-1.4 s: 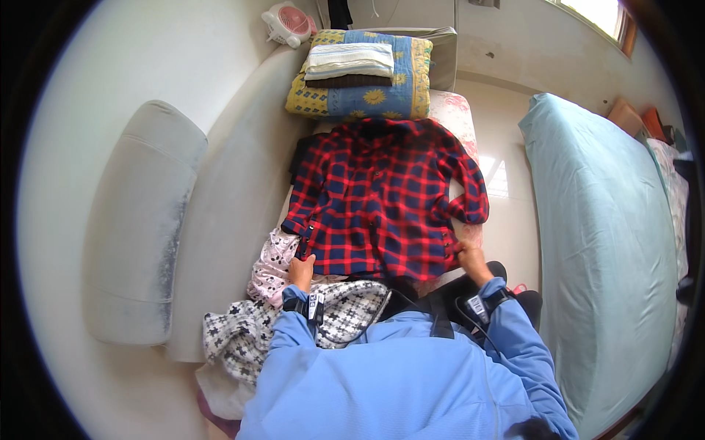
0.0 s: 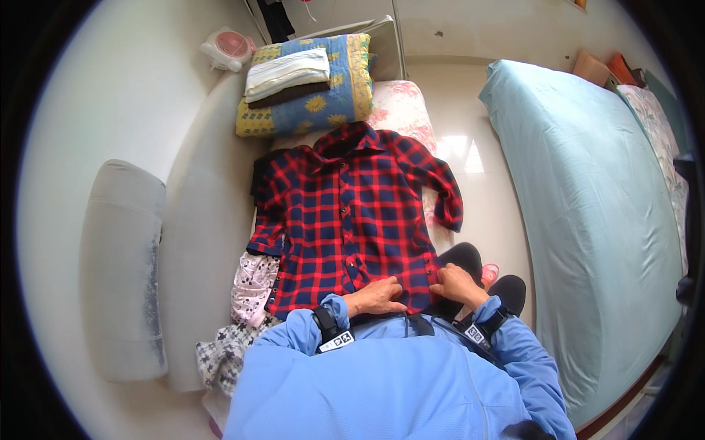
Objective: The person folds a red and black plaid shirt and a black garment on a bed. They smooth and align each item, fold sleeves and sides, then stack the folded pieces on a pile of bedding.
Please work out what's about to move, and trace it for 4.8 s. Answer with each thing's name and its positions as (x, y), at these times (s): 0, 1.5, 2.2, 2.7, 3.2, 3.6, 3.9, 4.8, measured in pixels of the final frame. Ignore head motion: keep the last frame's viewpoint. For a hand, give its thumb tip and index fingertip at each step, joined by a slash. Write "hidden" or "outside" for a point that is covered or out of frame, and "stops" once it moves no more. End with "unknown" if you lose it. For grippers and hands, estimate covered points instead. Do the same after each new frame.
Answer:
red and black plaid shirt: (350, 218) (352, 223) (355, 222) (355, 230) (355, 232) (355, 230) (355, 227) (362, 210)
left hand: (403, 307)/(397, 297) (392, 303)/(395, 297) (403, 288)/(398, 287) (283, 286)/(274, 290) (272, 296)/(266, 300) (280, 299)/(271, 298) (329, 264)/(321, 260) (422, 237)/(418, 236)
right hand: (433, 289)/(442, 283) (446, 284)/(451, 281) (448, 279)/(463, 282) (461, 281)/(464, 289) (463, 279)/(467, 287) (464, 281)/(466, 287) (481, 254)/(480, 265) (463, 221)/(459, 221)

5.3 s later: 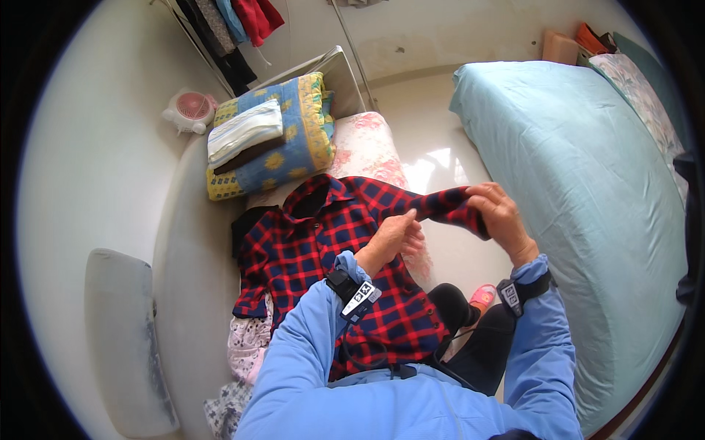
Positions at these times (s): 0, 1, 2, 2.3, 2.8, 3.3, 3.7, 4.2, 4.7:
red and black plaid shirt: (336, 255) (338, 263) (332, 281) (311, 282) (318, 285) (308, 282) (309, 283) (324, 279) (331, 279)
left hand: (413, 209)/(419, 228) (405, 222)/(400, 227) (268, 183)/(273, 180) (244, 214)/(247, 213) (259, 232)/(262, 230) (305, 235)/(316, 227) (341, 246)/(346, 248) (319, 228)/(331, 220) (339, 211)/(344, 211)
right hand: (476, 207)/(474, 204) (459, 235)/(459, 232) (415, 318)/(419, 307) (368, 341)/(368, 336) (346, 354)/(352, 340) (307, 296)/(321, 267) (320, 280)/(324, 275) (361, 314)/(358, 303) (370, 327)/(365, 324)

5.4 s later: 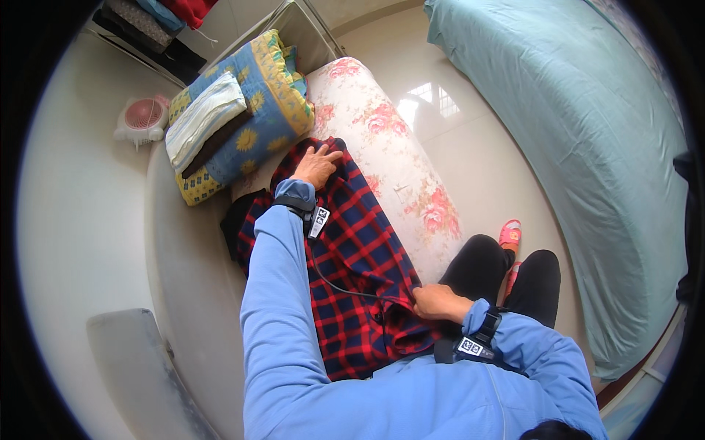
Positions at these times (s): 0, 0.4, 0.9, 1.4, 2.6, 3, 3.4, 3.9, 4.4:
red and black plaid shirt: (344, 255) (340, 255) (352, 259) (339, 266) (334, 271) (327, 279) (308, 310) (312, 300) (326, 282)
left hand: (323, 179)/(328, 175) (324, 170)/(328, 168) (342, 165)/(345, 154) (391, 314)/(388, 305) (297, 337)/(293, 341) (266, 309)/(264, 314) (267, 305)/(263, 299) (301, 326)/(290, 326) (321, 348)/(312, 349)
right hand: (416, 306)/(421, 302) (413, 311)/(415, 307) (411, 307)/(419, 302) (414, 299)/(426, 290) (413, 288)/(403, 287) (374, 289)/(369, 285) (258, 290)/(276, 292) (280, 256)/(276, 259) (298, 131)/(297, 133)

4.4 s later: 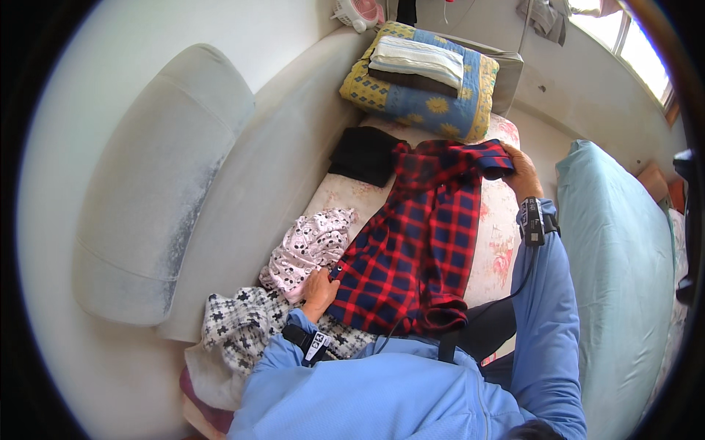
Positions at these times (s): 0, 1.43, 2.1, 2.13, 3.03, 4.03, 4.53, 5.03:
red and black plaid shirt: (419, 236) (433, 229) (434, 229) (433, 229) (426, 238) stops
left hand: (338, 283)/(328, 277) (414, 163)/(418, 172) (388, 204)/(385, 211) (389, 207)/(385, 215) (399, 208)/(392, 216) (426, 221)/(430, 199) (357, 276)/(379, 266) (374, 281)/(390, 276)
right hand: (500, 141)/(496, 141) (408, 282)/(405, 276) (412, 254)/(399, 246) (406, 258)/(395, 250) (399, 285)/(397, 275) (392, 300)/(389, 281) (468, 306)/(457, 293) (451, 300)/(442, 293)

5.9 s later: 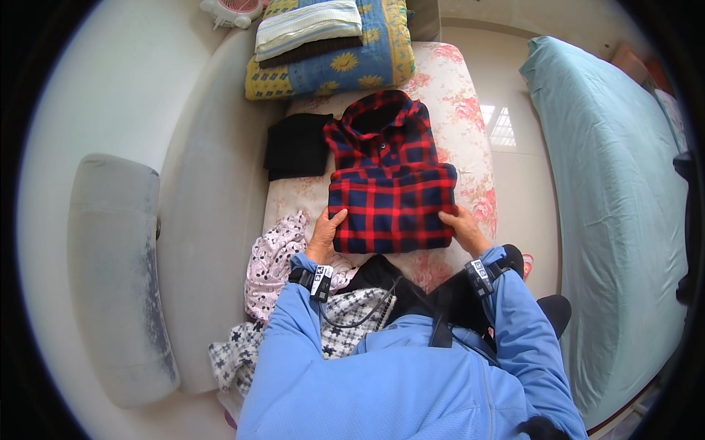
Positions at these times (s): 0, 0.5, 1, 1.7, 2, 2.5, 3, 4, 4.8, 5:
red and black plaid shirt: (388, 178) (388, 178) (386, 177) (386, 178) (386, 177) (389, 188) (390, 199) (390, 194) (403, 194) (402, 192)
left hand: (344, 210)/(347, 204) (338, 203)/(355, 201) (348, 210)/(358, 210) (340, 228)/(339, 235) (344, 219)/(335, 225) (348, 217)/(348, 218) (364, 209)/(339, 191) (348, 177)/(339, 185) (345, 231)/(325, 223) (348, 232)/(329, 223)
right hand: (440, 212)/(435, 205) (435, 211)/(428, 208) (429, 206)/(425, 209) (435, 224)/(437, 218) (435, 223)/(448, 215) (430, 246)/(429, 238) (433, 227)/(437, 226) (425, 203)/(438, 195) (463, 164)/(467, 172) (422, 116)/(420, 112)

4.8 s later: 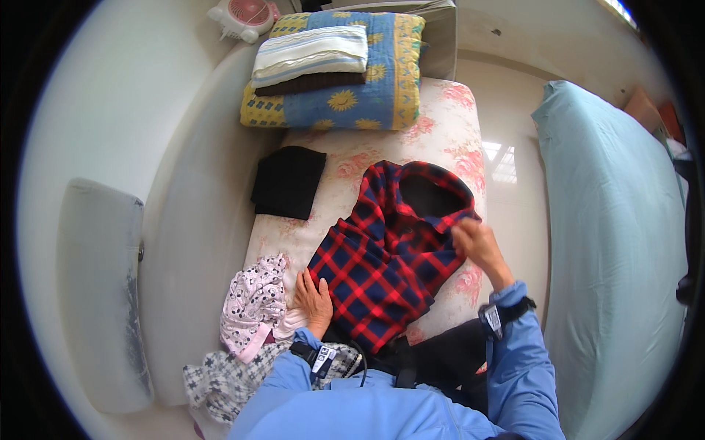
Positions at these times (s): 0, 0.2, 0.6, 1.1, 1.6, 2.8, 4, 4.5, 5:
red and black plaid shirt: (386, 253) (385, 251) (386, 252) (393, 253) (394, 253) (398, 241) (398, 239) (396, 240) (402, 242)
left hand: (324, 279)/(306, 267) (328, 279)/(309, 268) (330, 283)/(312, 273) (332, 279)/(312, 269) (372, 224)/(363, 200) (450, 275)/(441, 251) (426, 259)/(426, 239) (445, 279)/(447, 246) (400, 219)/(398, 211)
right hand: (452, 232)/(456, 240) (417, 173)/(416, 167) (376, 174)/(376, 171) (419, 171)/(420, 170) (429, 167)/(430, 158) (475, 238)/(472, 229) (468, 227)/(472, 225) (468, 228)/(473, 210) (477, 221)/(474, 205)

